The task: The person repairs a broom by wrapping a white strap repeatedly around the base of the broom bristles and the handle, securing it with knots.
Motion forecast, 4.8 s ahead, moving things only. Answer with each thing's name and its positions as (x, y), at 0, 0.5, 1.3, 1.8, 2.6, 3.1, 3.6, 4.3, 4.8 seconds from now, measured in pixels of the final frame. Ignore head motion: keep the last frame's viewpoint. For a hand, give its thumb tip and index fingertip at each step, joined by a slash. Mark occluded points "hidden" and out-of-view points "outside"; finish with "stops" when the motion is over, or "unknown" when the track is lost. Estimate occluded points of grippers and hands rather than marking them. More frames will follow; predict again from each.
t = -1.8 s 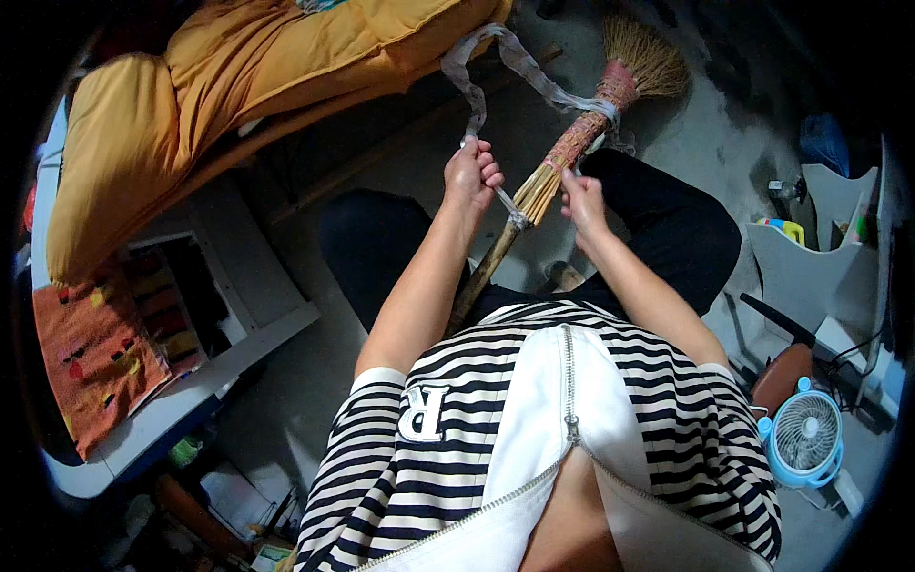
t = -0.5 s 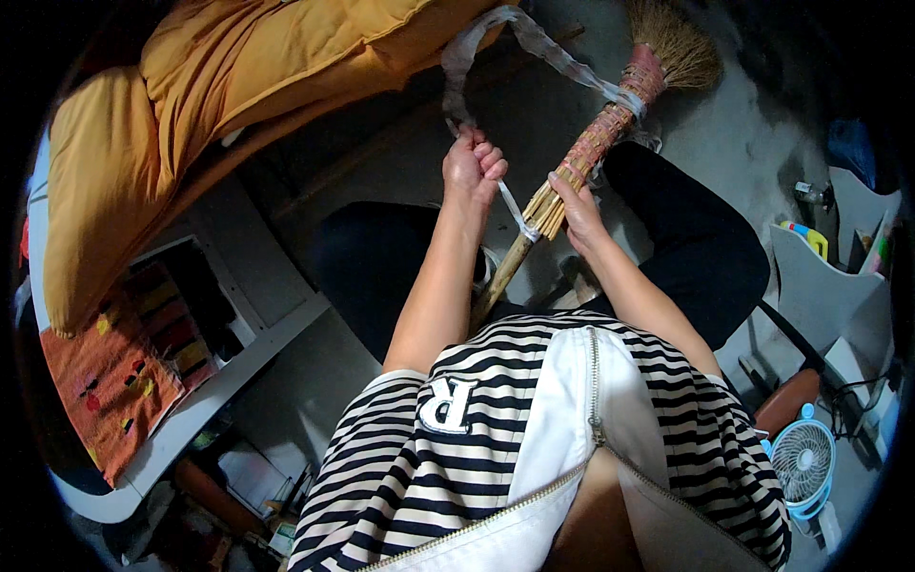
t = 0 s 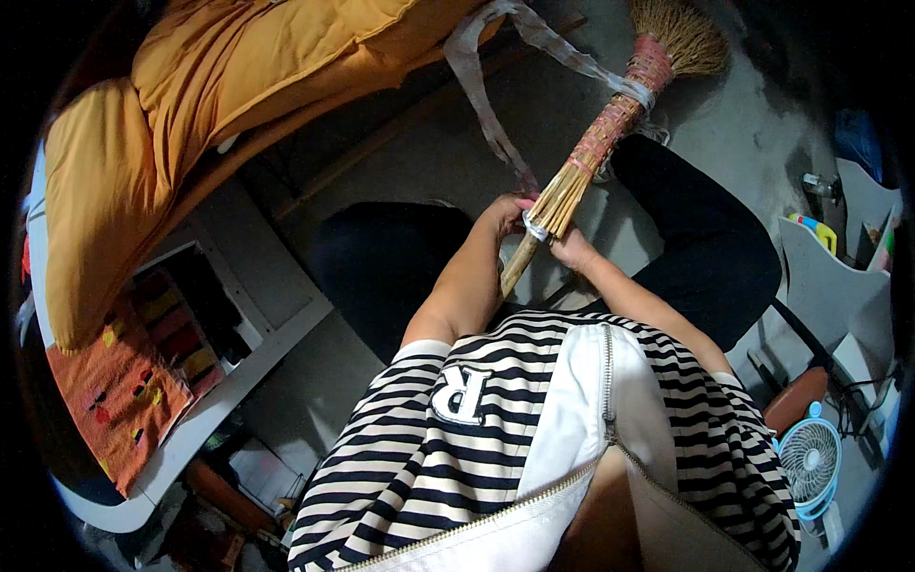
straw broom with wooden handle: (562, 196) (559, 189) (562, 182) (566, 186) (596, 173) (564, 184) stops
white cloth strap: (469, 43) (524, 59) (618, 242) (540, 178) (773, 230) (546, 142) (492, 103) (509, 97) (514, 109)
left hand: (537, 197)/(542, 202) (530, 200)/(508, 204) (550, 224)/(529, 207) (561, 201)/(538, 194) (552, 179)/(560, 206) (526, 171)/(544, 191) (478, 130)/(502, 154) (482, 119)/(506, 152) (483, 144)/(500, 162)
right hand: (539, 224)/(526, 206) (585, 236)/(593, 238) (636, 178)/(637, 218) (490, 77)/(497, 113) unknown

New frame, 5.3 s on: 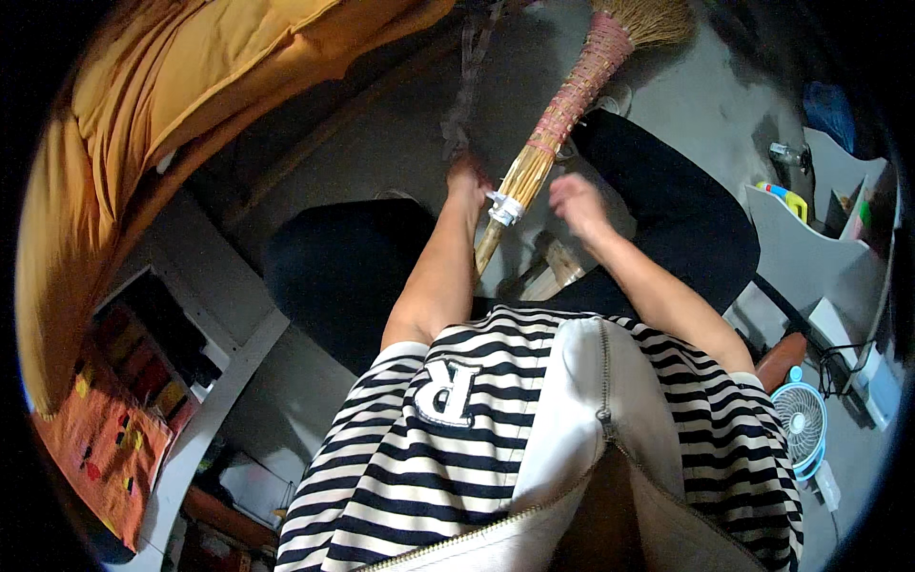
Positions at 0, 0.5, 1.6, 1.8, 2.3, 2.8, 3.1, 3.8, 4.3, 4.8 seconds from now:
straw broom with wooden handle: (528, 173) (522, 181) (531, 161) (528, 163) (539, 162) (544, 164) (549, 157) (533, 162) (550, 171) (543, 169)
white cloth strap: (462, 107) (461, 118) (549, 219) (557, 225) (579, 227) (593, 143) (514, 103) (545, 80) (593, 85) (540, 110)
left hand: (462, 151)/(474, 161) (492, 186)/(492, 205) (535, 188)/(515, 155) (533, 190)/(513, 158) (545, 190)/(522, 159) (529, 170)/(519, 159) (532, 169)/(525, 156) (483, 167)/(499, 175) (517, 211)/(510, 216) (514, 183)/(507, 193)
right hand: (553, 188)/(549, 185) (513, 226)/(502, 215) (575, 198)/(576, 226) (585, 208)/(582, 234) (619, 200)/(600, 227) (655, 72)/(637, 84) (505, 4)/(496, 29) outside (583, 179)/(574, 181) (544, 209)/(544, 210)

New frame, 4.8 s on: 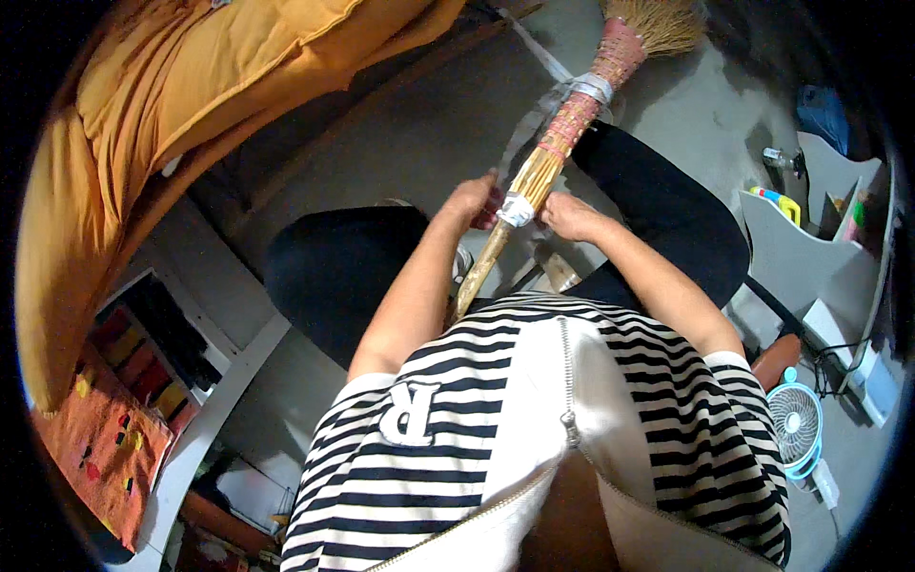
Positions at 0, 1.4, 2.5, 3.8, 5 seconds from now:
straw broom with wooden handle: (539, 174) (477, 139) (482, 155) (467, 162) (470, 153)
white cloth strap: (536, 117) (505, 179) (508, 198) (480, 142) (595, 32)
left hand: (511, 189)/(505, 199) (439, 176)/(427, 171) (424, 205)/(418, 200) (430, 160)/(435, 156) (424, 155)/(421, 168)
right hand: (540, 213)/(541, 215) (547, 108)/(542, 141) (455, 174)/(446, 200) (530, 136)/(558, 143) unknown

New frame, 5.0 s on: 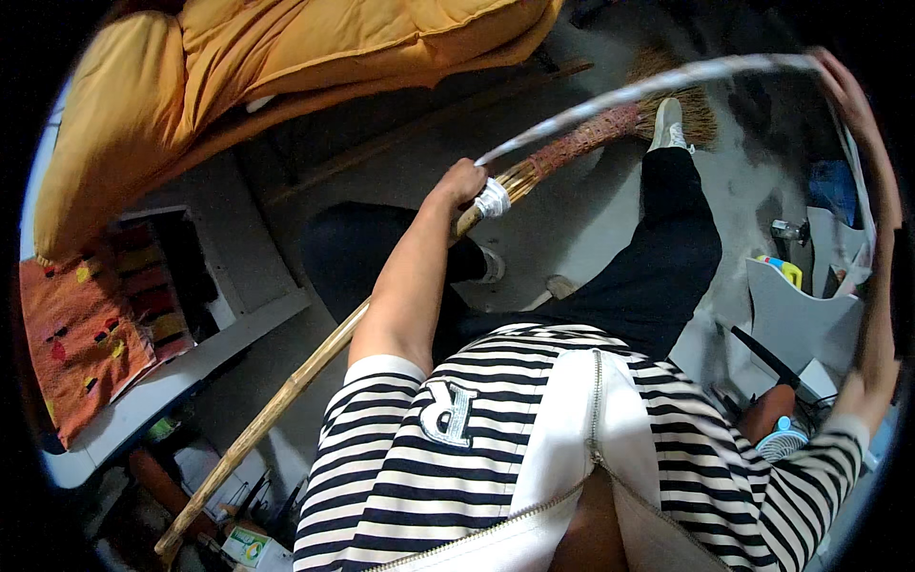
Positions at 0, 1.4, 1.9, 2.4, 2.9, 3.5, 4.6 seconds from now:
straw broom with wooden handle: (522, 177) (524, 177) (514, 185) (528, 178) (510, 183) (520, 201) (521, 183)
white cloth strap: (643, 89) (530, 181) (542, 229) (510, 147) (592, 105) (490, 227) (550, 204)
left hand: (483, 168)/(476, 181) (503, 215)/(486, 195) (493, 202)/(483, 195) (510, 179)/(491, 183) (493, 175)/(479, 187) (497, 224)/(492, 227) (513, 210)/(496, 193)
right hand: (814, 66)/(806, 54) (545, 165)/(534, 189) (579, 190)/(570, 222) (531, 109)/(533, 142) (716, 74)/(714, 78) (499, 241)/(494, 235) (569, 156)/(562, 177)

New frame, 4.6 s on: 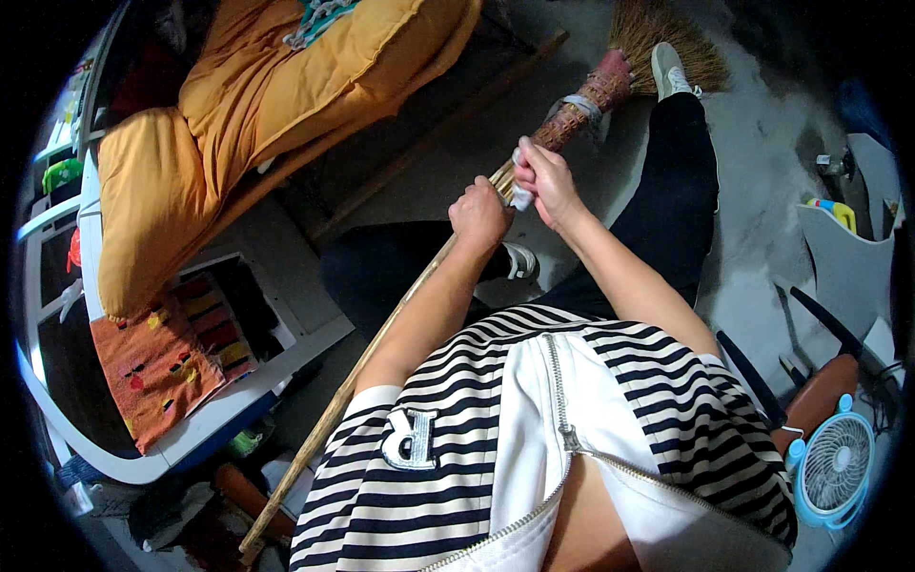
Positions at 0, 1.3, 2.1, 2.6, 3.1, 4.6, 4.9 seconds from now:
straw broom with wooden handle: (506, 179) (510, 184) (520, 192) (520, 173) (513, 176) (522, 187) (524, 175)
white cloth strap: (522, 194) (493, 85) (497, 226) (547, 153) (543, 207) (501, 217) (541, 170)
left hand: (505, 206)/(484, 194) (476, 182)/(468, 193) (500, 217)/(498, 222) (515, 202)/(491, 188) (513, 205)/(488, 191) (504, 193)/(502, 209) (530, 208)/(497, 187)
right hand: (528, 142)/(527, 165) outside (529, 230)/(533, 229) (564, 125)/(552, 140) (576, 164)/(570, 188) (538, 215)/(541, 215) (563, 141)/(552, 161)

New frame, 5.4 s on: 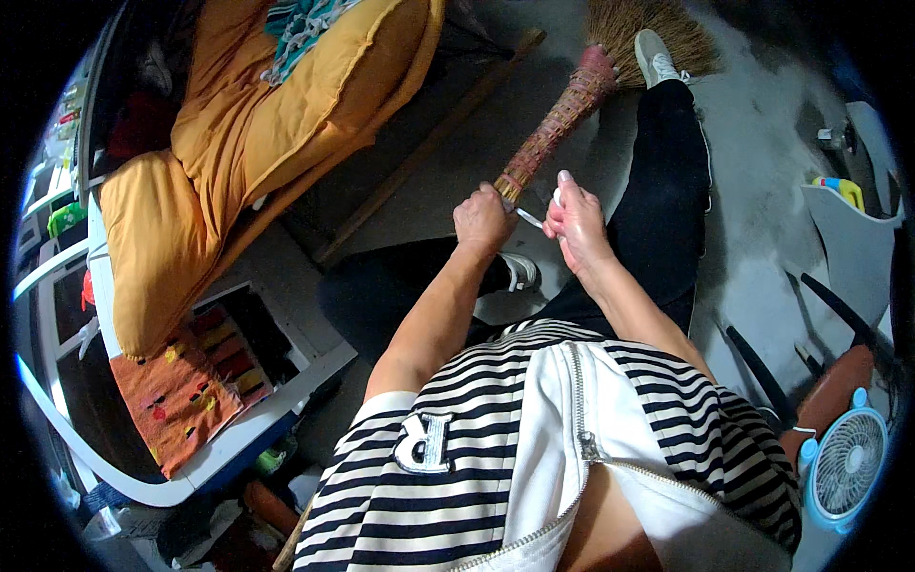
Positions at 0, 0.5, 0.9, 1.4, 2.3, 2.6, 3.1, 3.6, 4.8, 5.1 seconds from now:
white cloth strap: (530, 219) (498, 97) (495, 226) (493, 223) (534, 159) (499, 98) (498, 231) (501, 219) (538, 126) (536, 82)
left hand: (510, 210)/(488, 197) (490, 175)/(485, 191) (511, 219)/(512, 218) (501, 194)/(498, 203) (519, 190)/(497, 182) (497, 171)/(498, 180) (513, 226)/(518, 232) (490, 173)/(503, 195) (515, 137)/(526, 144) (488, 121)/(499, 131)
right hand: (561, 168)/(560, 197) outside (521, 216)/(520, 208) (536, 208)/(539, 211) (533, 109)/(524, 131) (539, 51)/(525, 61) (517, 221)/(511, 214) (533, 201)/(543, 213) (579, 122)/(579, 150) (610, 66)/(585, 83)

